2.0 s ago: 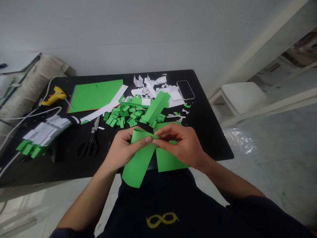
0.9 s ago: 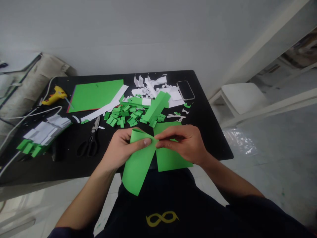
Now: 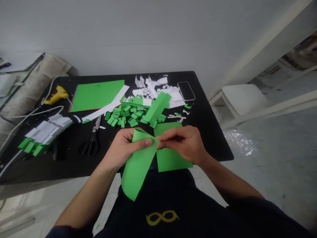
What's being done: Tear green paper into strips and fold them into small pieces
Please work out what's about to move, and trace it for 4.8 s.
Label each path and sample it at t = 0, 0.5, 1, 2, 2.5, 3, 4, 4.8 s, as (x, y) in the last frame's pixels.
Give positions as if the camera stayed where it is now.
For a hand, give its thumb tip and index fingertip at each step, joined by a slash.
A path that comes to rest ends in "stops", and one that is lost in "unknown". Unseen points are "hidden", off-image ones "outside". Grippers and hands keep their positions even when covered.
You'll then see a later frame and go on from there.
left hand: (153, 141)/(146, 145) (154, 140)/(146, 146) (153, 141)/(147, 146) (154, 143)/(147, 146) (154, 143)/(146, 147) (154, 142)/(146, 146) (138, 124)/(136, 133) (141, 129)/(139, 133)
right hand: (156, 147)/(158, 139) (156, 147)/(157, 139) (156, 148)/(156, 139) (156, 148)/(156, 141) (155, 148)/(156, 140) (156, 147)/(157, 141) (154, 136)/(156, 139) (158, 133)/(161, 138)

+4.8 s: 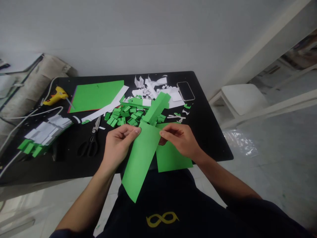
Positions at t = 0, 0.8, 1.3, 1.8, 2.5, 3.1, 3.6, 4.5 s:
green paper sheet with a lengthwise fold: (141, 159) (157, 144) (156, 147) (159, 142) (158, 142) (154, 147) (153, 159) (151, 157)
left hand: (140, 129)/(139, 133) (136, 143)/(133, 147) (146, 130)/(142, 135) (156, 145)/(153, 151) (154, 146)/(147, 152) (130, 133)/(131, 127) (148, 149)/(148, 154) (146, 148)/(146, 153)
right hand: (158, 133)/(160, 138) (174, 122)/(175, 127) (151, 145)/(166, 148) (155, 134)/(159, 138) (157, 133)/(159, 138) (154, 142)/(157, 145) (152, 152)/(154, 156) (154, 149)/(154, 151)

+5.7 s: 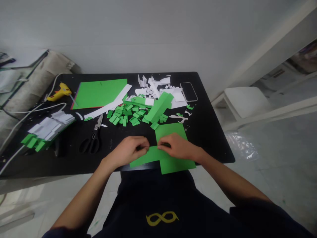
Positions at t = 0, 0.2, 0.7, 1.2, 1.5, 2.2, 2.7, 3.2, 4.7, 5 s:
left hand: (145, 148)/(145, 152) (138, 148)/(137, 153) (145, 145)/(147, 146) (134, 144)/(132, 149) (134, 139)/(135, 142) (142, 146)/(142, 150) (149, 144)/(150, 143) (152, 146)/(153, 148) (139, 142)/(140, 146) (142, 143)/(144, 147)
right hand: (157, 148)/(158, 151) (160, 147)/(161, 150) (158, 147)/(159, 150) (163, 145)/(164, 148) (162, 145)/(163, 149) (160, 147)/(161, 149) (159, 146)/(160, 149) (157, 147)/(157, 147) (164, 141)/(164, 143) (156, 144)/(154, 144)

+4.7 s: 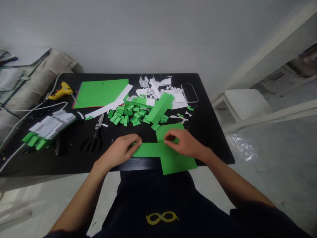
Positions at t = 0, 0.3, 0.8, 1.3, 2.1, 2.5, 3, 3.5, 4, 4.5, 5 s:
green paper sheet with a lengthwise fold: (155, 150) (153, 150) (152, 150) (150, 147) (151, 147) (153, 151) (156, 150) (157, 143) (155, 139) stops
left hand: (140, 142)/(141, 146) (143, 143)/(144, 147) (147, 146)/(148, 148) (138, 142)/(138, 146) (139, 142)/(139, 146) (145, 145)/(146, 147) (133, 147)/(131, 152) (139, 142)/(140, 130) (136, 137)/(135, 132) (133, 143)/(136, 129) (138, 137)/(137, 138)
right hand: (165, 142)/(165, 143) (157, 144)/(155, 144) (154, 145)/(152, 143) (169, 141)/(169, 140) (163, 143)/(163, 144) (157, 146)/(158, 149) (167, 143)/(167, 145) (168, 139)/(169, 141) (171, 137)/(170, 129) (172, 136)/(171, 126) (174, 130)/(173, 127)

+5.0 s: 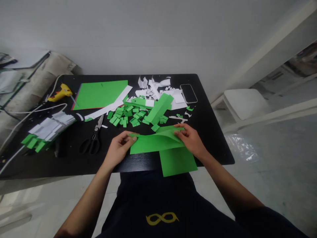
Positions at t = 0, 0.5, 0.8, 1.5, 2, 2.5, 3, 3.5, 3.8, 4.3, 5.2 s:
green paper sheet with a lengthwise fold: (156, 141) (152, 138) (152, 136) (154, 142) (154, 151) (152, 148) (156, 153) (156, 153) (154, 151) (154, 150) (153, 148)
left hand: (137, 138)/(136, 139) (134, 134)/(128, 132) (135, 135)/(131, 133) (137, 141)/(139, 142) (145, 142)/(147, 145) (135, 142)/(135, 145) (152, 144)/(155, 143) (148, 148)/(148, 151) (130, 147)/(129, 152) (141, 140)/(144, 140) (134, 142)/(133, 146)
right hand: (173, 130)/(172, 128) (171, 133)/(175, 125) (171, 134)/(172, 130) (169, 139)/(169, 135) (157, 143)/(156, 147) (171, 142)/(170, 146) (166, 146)/(164, 149) (167, 145)/(166, 148) (171, 142)/(171, 145) (169, 143)/(167, 146) (173, 141)/(171, 144)

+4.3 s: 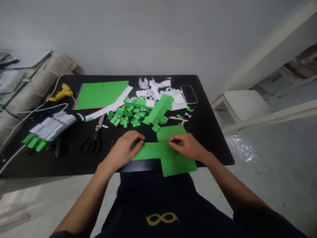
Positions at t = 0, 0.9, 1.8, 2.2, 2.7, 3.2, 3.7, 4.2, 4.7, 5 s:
green paper sheet with a lengthwise fold: (154, 150) (153, 149) (151, 147) (149, 141) (150, 139) (161, 137) (155, 151) (154, 147) stops
left hand: (142, 140)/(144, 140) (134, 142)/(133, 146) (140, 142)/(141, 143) (129, 139)/(130, 140) (131, 138)/(132, 140) (146, 150)/(147, 152) (149, 147)/(157, 150) (154, 148)/(156, 143) (153, 147)/(147, 136) (147, 143)/(139, 139)
right hand: (169, 143)/(168, 146) (173, 141)/(172, 144) (165, 143)/(165, 145) (180, 136)/(181, 139) (169, 140)/(168, 140) (168, 131)/(170, 132) (157, 141)/(159, 135) (157, 139)/(160, 139) (161, 138)/(162, 136) (166, 137)/(167, 135)

